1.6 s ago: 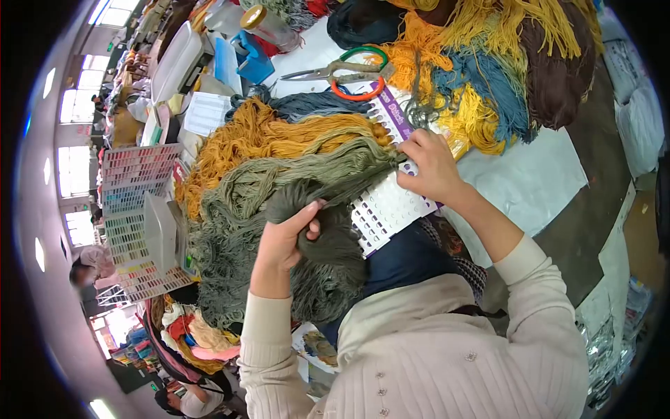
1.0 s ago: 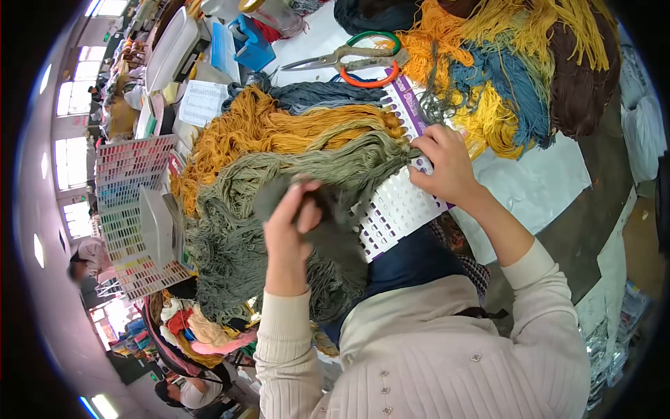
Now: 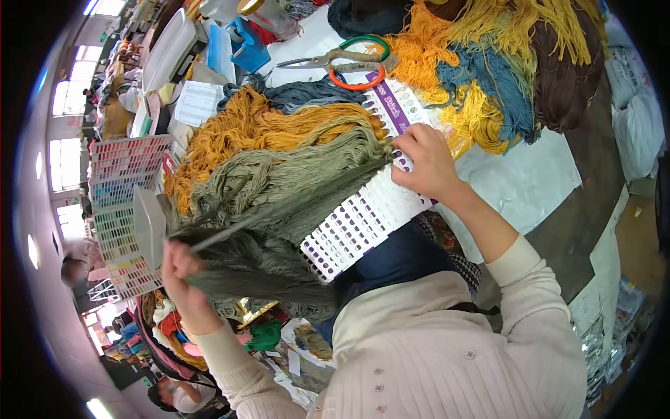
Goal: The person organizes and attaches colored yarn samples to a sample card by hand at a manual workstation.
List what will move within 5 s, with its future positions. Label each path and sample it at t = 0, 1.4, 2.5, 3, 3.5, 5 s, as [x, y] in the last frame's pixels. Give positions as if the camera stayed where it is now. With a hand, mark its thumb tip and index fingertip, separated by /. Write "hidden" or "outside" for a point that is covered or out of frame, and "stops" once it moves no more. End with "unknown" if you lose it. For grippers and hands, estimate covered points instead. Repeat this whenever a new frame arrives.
dark green yarn skein: [241, 262] [372, 160] [344, 181] [368, 160] [256, 259] [224, 409]
white and purple sample card: [410, 157] [425, 166] [424, 168] [417, 175] [417, 175] hidden
left hand: [168, 248]/[174, 256] [412, 147]/[412, 154] [356, 160]/[374, 155] [401, 158]/[401, 168] [189, 241]/[195, 230] [197, 397]/[187, 396]
right hand: [399, 167]/[401, 147] [424, 150]/[419, 133] [416, 165]/[414, 156] [420, 151]/[416, 137] [406, 167]/[393, 146] outside

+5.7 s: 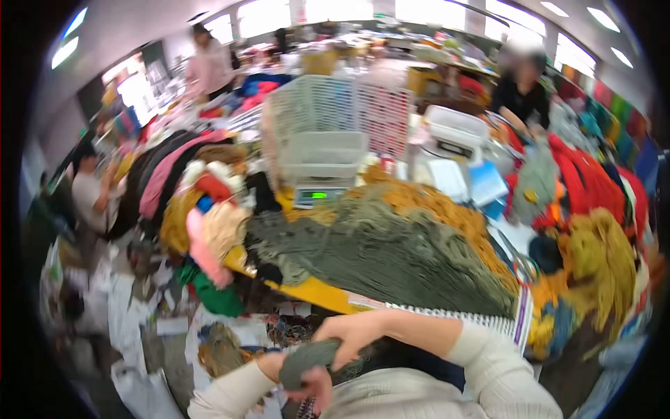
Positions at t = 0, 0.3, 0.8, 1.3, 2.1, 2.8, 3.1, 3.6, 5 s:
dark green yarn skein: [309, 361] [306, 347] [296, 366] [289, 374] [276, 349] [209, 363] [207, 359] hidden hidden
dark mustard yarn skein: [609, 267] [609, 267] [609, 267] [609, 267] [609, 267] [609, 267] [609, 267] [609, 267] [611, 244]
left hand: [316, 376]/[320, 403] [336, 353]/[330, 313] [277, 342]/[292, 342] [245, 395]/[250, 373] [283, 356]/[266, 345] [161, 341]/[155, 331] [262, 362]/[259, 349] [318, 283]/[307, 274] [486, 324]/[491, 323]
right hand: [340, 366]/[331, 360] [304, 386]/[287, 387] [343, 387]/[323, 367] [399, 355]/[386, 354] [276, 337]/[261, 320] [330, 347]/[322, 336] [338, 358]/[334, 350] [382, 357]/[379, 350] [603, 236]/[612, 227]

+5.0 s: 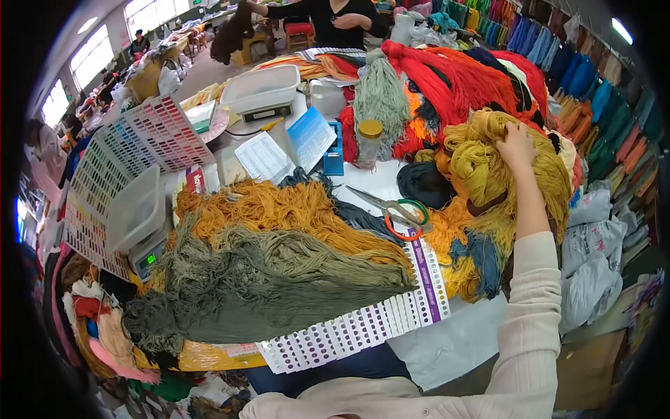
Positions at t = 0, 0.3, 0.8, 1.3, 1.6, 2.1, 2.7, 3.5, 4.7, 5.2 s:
dark mustard yarn skein: [518, 152] [550, 158] [596, 293] [498, 360] [512, 341] [446, 342] stops
mustard yarn skein: hidden hidden [558, 218] [558, 218] [558, 218] [558, 218] [509, 120] [511, 319] [451, 350] [451, 350]
golden yellow yarn skein: hidden hidden hidden hidden hidden hidden hidden [534, 149] [606, 197] [563, 301]
knotted golden yellow yarn skein: hidden hidden hidden hidden hidden hidden hidden [508, 135] [580, 190] [466, 341]
left hand: [338, 384]/[352, 370] [354, 390]/[369, 376] outside unknown
right hand: [502, 144]/[511, 128] [558, 161]/[559, 153] [633, 306]/[634, 288] [547, 346]/[549, 346] [529, 355]/[528, 345] [511, 216]/[515, 206] [524, 126]/[522, 118] [561, 275]/[559, 266] [615, 208]/[609, 191] [543, 292]/[526, 274]

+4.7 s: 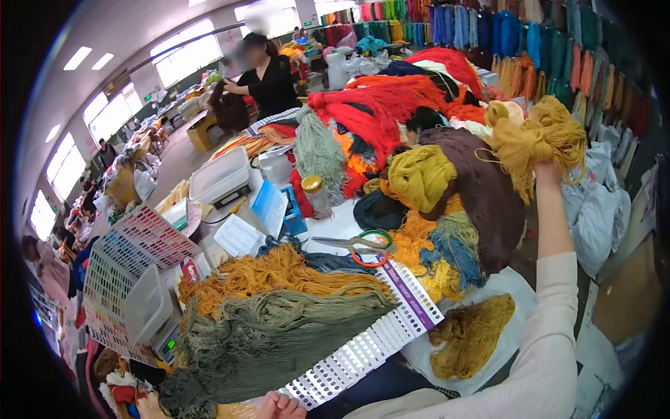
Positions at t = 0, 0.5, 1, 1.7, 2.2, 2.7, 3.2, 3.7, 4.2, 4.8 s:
golden yellow yarn skein: [550, 136] [527, 256] [502, 302] [505, 288] [518, 293] [599, 224] hidden hidden hidden [476, 358]
knotted golden yellow yarn skein: [515, 147] [429, 338] [380, 371] [330, 381] [345, 378] [502, 323] [548, 294] [418, 364] [328, 379] [373, 402]
left hand: [270, 399]/[276, 399] [419, 367]/[398, 323] [357, 386]/[375, 360] [286, 393]/[302, 372] [313, 393]/[324, 374] [486, 338]/[503, 319] [448, 365]/[452, 353] [369, 370]/[369, 352] [285, 383]/[282, 371] outside
right hand: [562, 140]/[550, 128] [488, 267]/[463, 257] [501, 299]/[488, 291] [522, 281]/[515, 276] [541, 267]/[526, 266] [637, 212]/[630, 199] [601, 254]/[588, 243] [488, 339]/[480, 326] [340, 398]/[329, 387] outside

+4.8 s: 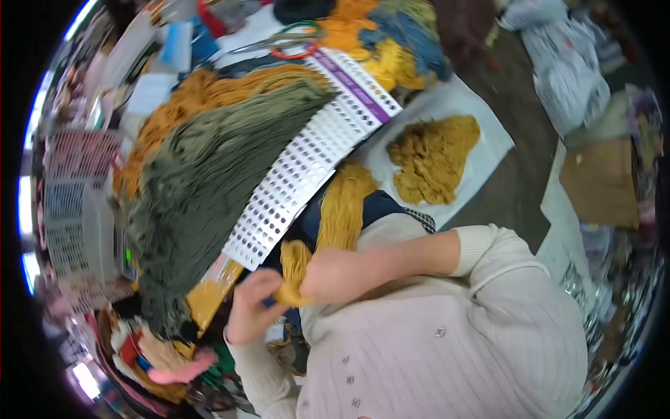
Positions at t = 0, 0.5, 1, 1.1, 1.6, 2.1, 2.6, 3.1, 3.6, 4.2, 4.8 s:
knotted golden yellow yarn skein: [330, 236] [336, 241] [234, 249] [217, 281] [169, 376] [156, 408] outside [152, 390] [180, 359] [208, 328] [215, 317]
left hand: [287, 304]/[284, 285] [285, 324]/[283, 303] [153, 300]/[157, 288] [141, 308]/[143, 296] [153, 398]/[148, 367] outside/[158, 399] unknown
right hand: [322, 296]/[328, 288] [329, 308]/[333, 300] [346, 209]/[335, 201] [344, 244]/[326, 236] [186, 348]/[187, 338] outside/[150, 417] outside/[135, 417] unknown

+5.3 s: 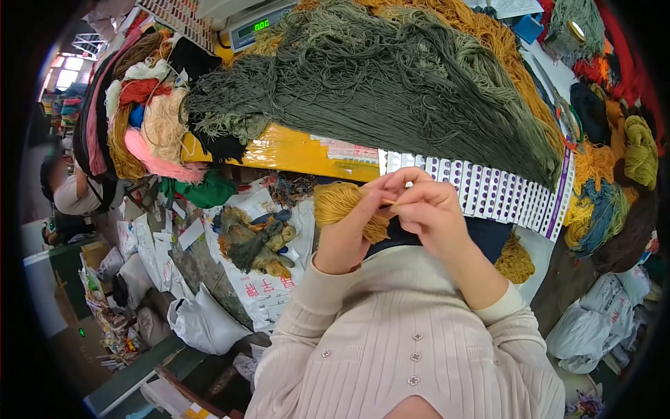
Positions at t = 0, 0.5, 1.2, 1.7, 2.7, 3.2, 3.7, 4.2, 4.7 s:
knotted golden yellow yarn skein: [345, 206] [261, 221] [309, 197] [312, 206] [340, 176] [342, 166] [342, 179] [228, 167] [343, 174]
white and purple sample card: [385, 163] [385, 163] [385, 163] [385, 163] [385, 171] [381, 161] [388, 168] [395, 170] [400, 151]
left hand: [365, 191]/[388, 192] [217, 211]/[224, 217] [299, 171]/[313, 183] [305, 183]/[306, 198] [371, 161]/[376, 167] [376, 153]/[378, 159] [357, 152]/[366, 150] [170, 149]/[172, 145] [345, 149]/[379, 148]
right hand: [405, 207]/[399, 204] [609, 153]/[611, 149] [404, 160]/[405, 159] [349, 198]/[347, 211] [390, 169]/[393, 161] [381, 175]/[387, 153] [398, 164]/[393, 154] [390, 164]/[393, 148] [366, 174]/[360, 176]

